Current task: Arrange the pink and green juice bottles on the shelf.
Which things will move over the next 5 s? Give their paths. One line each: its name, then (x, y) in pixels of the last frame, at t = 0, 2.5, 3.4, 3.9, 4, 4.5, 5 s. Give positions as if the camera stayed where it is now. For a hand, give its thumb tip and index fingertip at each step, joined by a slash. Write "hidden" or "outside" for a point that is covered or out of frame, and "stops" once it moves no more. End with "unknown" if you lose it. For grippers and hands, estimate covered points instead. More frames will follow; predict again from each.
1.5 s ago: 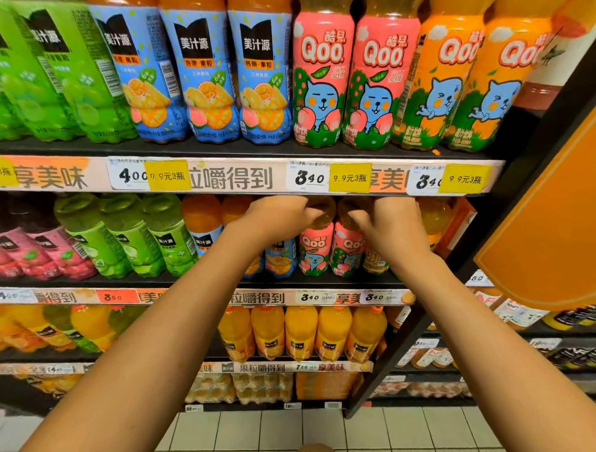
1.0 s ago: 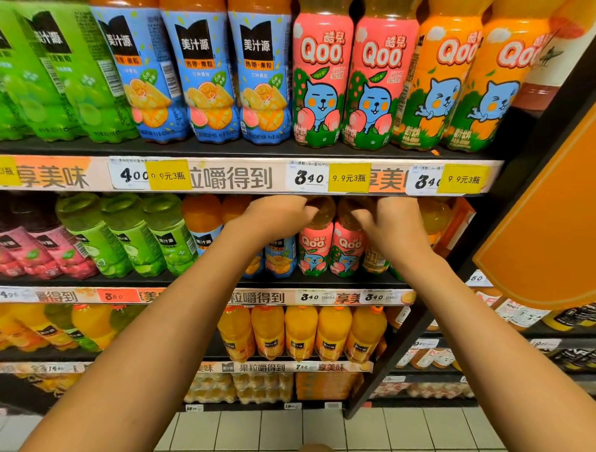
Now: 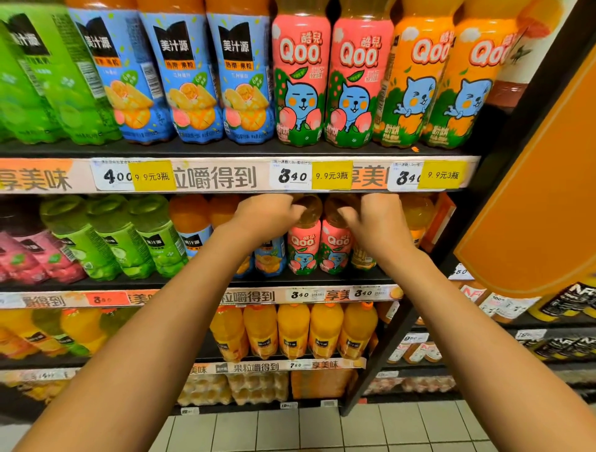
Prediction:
pink Qoo juice bottle: (304, 239) (303, 258) stops
orange Qoo juice bottle: (416, 220) (393, 243) stops
left hand: (300, 202)/(281, 215) (386, 205)/(382, 212) (393, 208)/(382, 201) (401, 205)/(397, 191) (396, 210)/(382, 209) (396, 208)/(380, 206) (400, 207)/(398, 178)
right hand: (341, 203)/(359, 202) (410, 241)/(417, 213) (419, 248)/(421, 219) (416, 254)/(417, 220) (422, 250)/(420, 222) (421, 245)/(417, 219) (423, 242)/(415, 216)

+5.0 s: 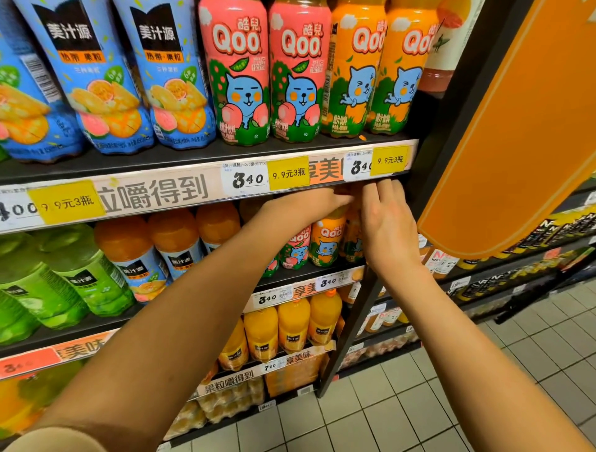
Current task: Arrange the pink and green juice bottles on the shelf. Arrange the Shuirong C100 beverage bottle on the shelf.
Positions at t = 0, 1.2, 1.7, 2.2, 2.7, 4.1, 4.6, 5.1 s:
orange Qoo juice bottle: (327, 235) (341, 238) (341, 238) (341, 238) hidden hidden hidden hidden
orange Qoo juice bottle: (353, 233) (363, 229) (364, 228) (360, 227) (374, 224) hidden hidden hidden
left hand: (353, 194)/(345, 166) (385, 196)/(370, 173) (388, 192)/(359, 204) (375, 203)/(354, 186) (387, 216)/(368, 192) outside (571, 331)/(580, 337) (579, 273)/(582, 275)
right hand: (379, 224)/(368, 201) (409, 242)/(419, 217) (405, 242)/(413, 218) (396, 246)/(404, 222) (401, 252)/(411, 225) outside outside outside

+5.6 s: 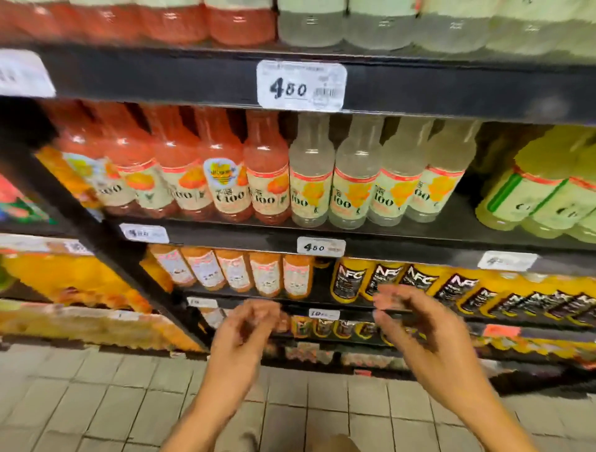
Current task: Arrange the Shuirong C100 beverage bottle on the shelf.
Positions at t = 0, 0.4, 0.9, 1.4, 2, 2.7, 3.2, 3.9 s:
left hand: (277, 310)/(283, 309) (277, 264)/(284, 263) (295, 258)/(302, 255) (361, 203)/(362, 198) (427, 146)/(406, 149) (408, 140)/(404, 148) (419, 140)/(409, 157) (429, 143)/(413, 160)
right hand: (379, 317)/(377, 291) (368, 278)/(372, 249) (382, 275)/(389, 247) (465, 198)/(478, 174) (451, 152)/(469, 177) (463, 148)/(489, 179) (474, 145)/(496, 174) (475, 148)/(504, 177)

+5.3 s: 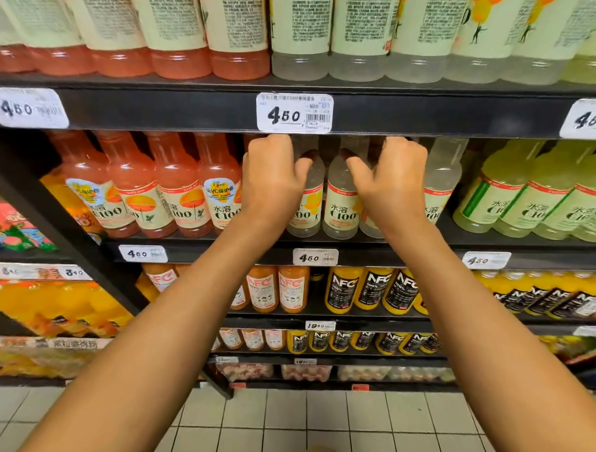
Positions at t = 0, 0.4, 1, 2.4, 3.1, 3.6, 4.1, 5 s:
white lemon C100 bottle: (344, 196) (345, 195) (343, 196) (356, 196) stops
pink C100 bottle with sticker: (222, 189) (222, 189) (222, 189) (225, 195) (225, 192) (223, 192) (204, 211) (204, 211)
pink C100 bottle: (251, 144) (251, 144) (251, 144) (253, 194) (256, 193) (255, 192) (266, 179) (266, 179)
left hand: (304, 152)/(291, 162) (309, 151)/(290, 146) (316, 151)/(289, 146) (218, 151)/(190, 157) (214, 151)/(190, 162) (215, 152)/(189, 165) (90, 159)/(72, 144) (123, 150)/(100, 146)
right hand: (352, 152)/(368, 167) (353, 153)/(367, 169) (352, 153)/(374, 169) (250, 153)/(276, 159) (250, 152)/(275, 163) (256, 155)/(276, 166) (170, 174)/(190, 144) (143, 145)/(180, 160)

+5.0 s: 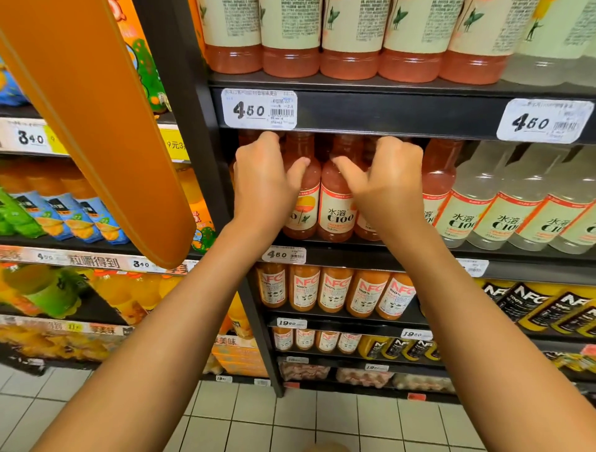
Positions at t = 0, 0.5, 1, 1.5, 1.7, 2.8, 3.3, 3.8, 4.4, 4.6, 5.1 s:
pink C100 bottle with sticker: (238, 172) hidden hidden hidden hidden (262, 161) (265, 159) (268, 158) (263, 161) (266, 186) (266, 186)
left hand: (308, 152)/(283, 148) (313, 150)/(283, 150) (305, 150)/(284, 144) (310, 149)/(285, 146) (307, 149)/(285, 146) (261, 156)/(249, 133) (272, 155)/(249, 146) (267, 152)/(246, 145) (281, 156)/(252, 151) (297, 182)/(266, 164) (421, 223)/(407, 208)
right hand: (336, 149)/(362, 164) (338, 148)/(362, 164) (341, 149)/(366, 166) (338, 149)/(364, 166) (344, 148)/(367, 164) (352, 159)/(375, 158) (355, 159)/(375, 155) (359, 160)/(377, 155) (362, 168)/(379, 150) (375, 183)/(390, 153) (532, 224)/(543, 188)

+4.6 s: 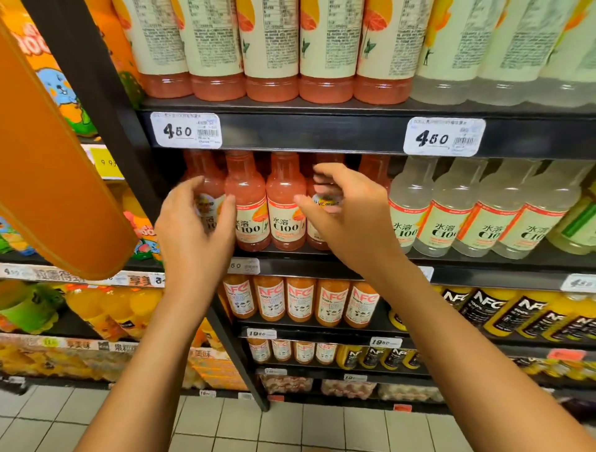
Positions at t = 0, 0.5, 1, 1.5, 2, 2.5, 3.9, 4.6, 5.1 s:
green C100 bottle: (579, 222) (579, 222) (579, 222) (579, 222) outside (591, 220) outside outside outside
left hand: (230, 195)/(203, 179) (342, 232)/(333, 218) (571, 295)/(561, 283) outside outside outside outside outside outside
right hand: (301, 195)/(318, 166) (434, 231)/(450, 198) outside outside outside outside outside outside outside

